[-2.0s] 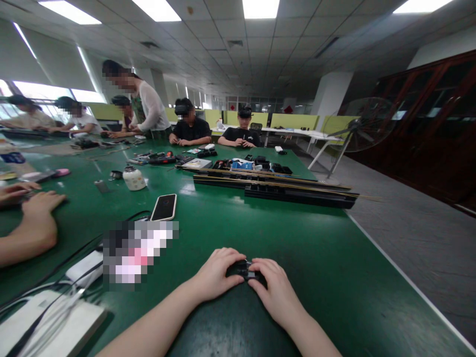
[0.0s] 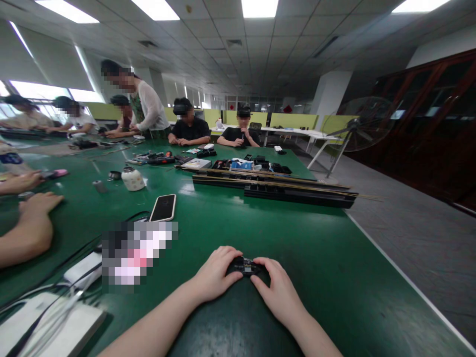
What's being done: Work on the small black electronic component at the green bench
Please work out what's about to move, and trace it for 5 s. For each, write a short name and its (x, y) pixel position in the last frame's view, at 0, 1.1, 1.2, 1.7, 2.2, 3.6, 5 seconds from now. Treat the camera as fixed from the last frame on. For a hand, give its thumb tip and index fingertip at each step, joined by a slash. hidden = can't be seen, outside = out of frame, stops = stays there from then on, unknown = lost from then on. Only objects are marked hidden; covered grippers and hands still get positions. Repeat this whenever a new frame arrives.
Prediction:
small gray metal piece: (248, 269) (248, 269) (248, 269) (248, 269) (249, 275) (255, 265) (268, 252)
left hand: (240, 274)/(244, 259) (238, 274)/(245, 256) (239, 275)/(245, 255) (240, 276)/(244, 258) (243, 284)/(246, 259) (240, 278)/(245, 259) (240, 276)/(245, 257)
right hand: (256, 276)/(252, 264) (257, 276)/(252, 263) (257, 275)/(252, 263) (257, 275)/(252, 264) (252, 282)/(248, 271) (257, 270)/(254, 263) (268, 254)/(269, 248)

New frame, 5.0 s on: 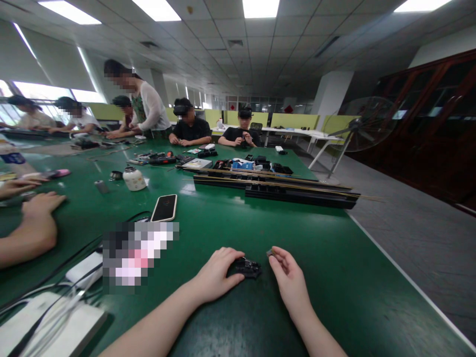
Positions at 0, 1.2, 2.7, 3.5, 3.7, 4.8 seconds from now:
small gray metal piece: (269, 253) (270, 253) (269, 253) (264, 254) (262, 256) (250, 274)
right hand: (269, 255)/(271, 249) (270, 255)/(271, 250) (269, 255)/(271, 251) (263, 260)/(265, 251) (262, 261)/(263, 254) (252, 280)/(246, 270)

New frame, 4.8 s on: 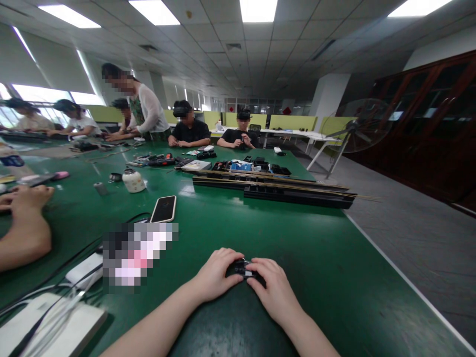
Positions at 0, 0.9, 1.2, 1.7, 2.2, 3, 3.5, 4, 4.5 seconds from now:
small gray metal piece: (248, 273) (246, 270) (246, 270) (246, 270) (247, 271) (248, 276) (249, 275) (253, 268) (266, 259)
right hand: (250, 279)/(244, 269) (253, 276)/(251, 263) (253, 276)/(251, 262) (254, 278)/(252, 263) (253, 279)/(247, 270) (251, 284)/(247, 272) (251, 282)/(247, 271) (254, 275)/(252, 267) (266, 264)/(268, 256)

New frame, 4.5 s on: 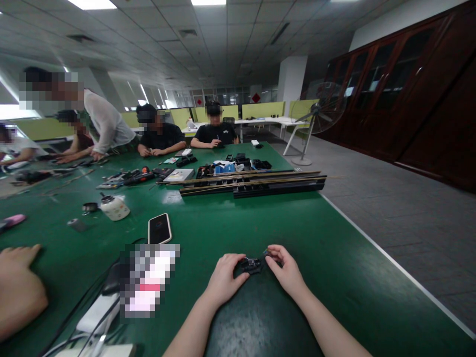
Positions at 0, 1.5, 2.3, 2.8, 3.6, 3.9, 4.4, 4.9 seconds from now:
small gray metal piece: (266, 253) (275, 245) (269, 249) (262, 257) (255, 269) stops
right hand: (266, 257)/(267, 250) (277, 249)/(277, 242) (270, 253)/(270, 247) (263, 263)/(261, 255) (257, 275)/(252, 267) (258, 275)/(252, 268) (260, 276)/(254, 261) (260, 274)/(255, 260)

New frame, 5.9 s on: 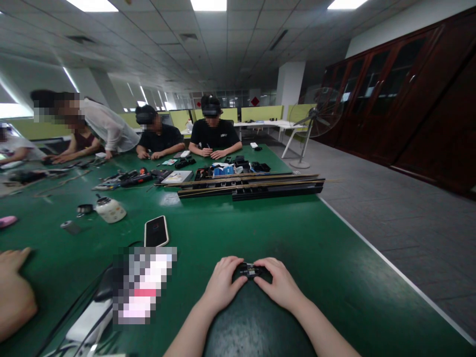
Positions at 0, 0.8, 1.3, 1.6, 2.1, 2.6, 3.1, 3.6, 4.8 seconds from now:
small gray metal piece: (251, 272) (251, 272) (252, 274) (254, 277) (254, 276) (259, 266) (264, 258) (268, 254) (271, 252)
right hand: (258, 278)/(253, 267) (257, 278)/(253, 268) (257, 282)/(251, 271) (257, 285)/(251, 274) (256, 283)/(251, 274) (260, 272)/(257, 263) (263, 263)/(264, 258) (268, 258)/(269, 251) (273, 256)/(273, 248)

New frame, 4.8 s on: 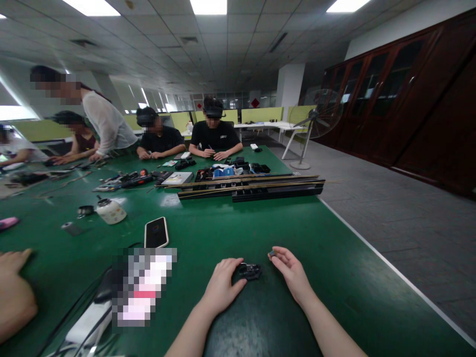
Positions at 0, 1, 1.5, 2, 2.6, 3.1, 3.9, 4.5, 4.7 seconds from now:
small gray metal piece: (271, 254) (267, 257) (257, 270) (255, 276) stops
right hand: (273, 257)/(272, 250) (266, 262)/(267, 255) (259, 277)/(256, 269) (256, 282)/(252, 274) stops

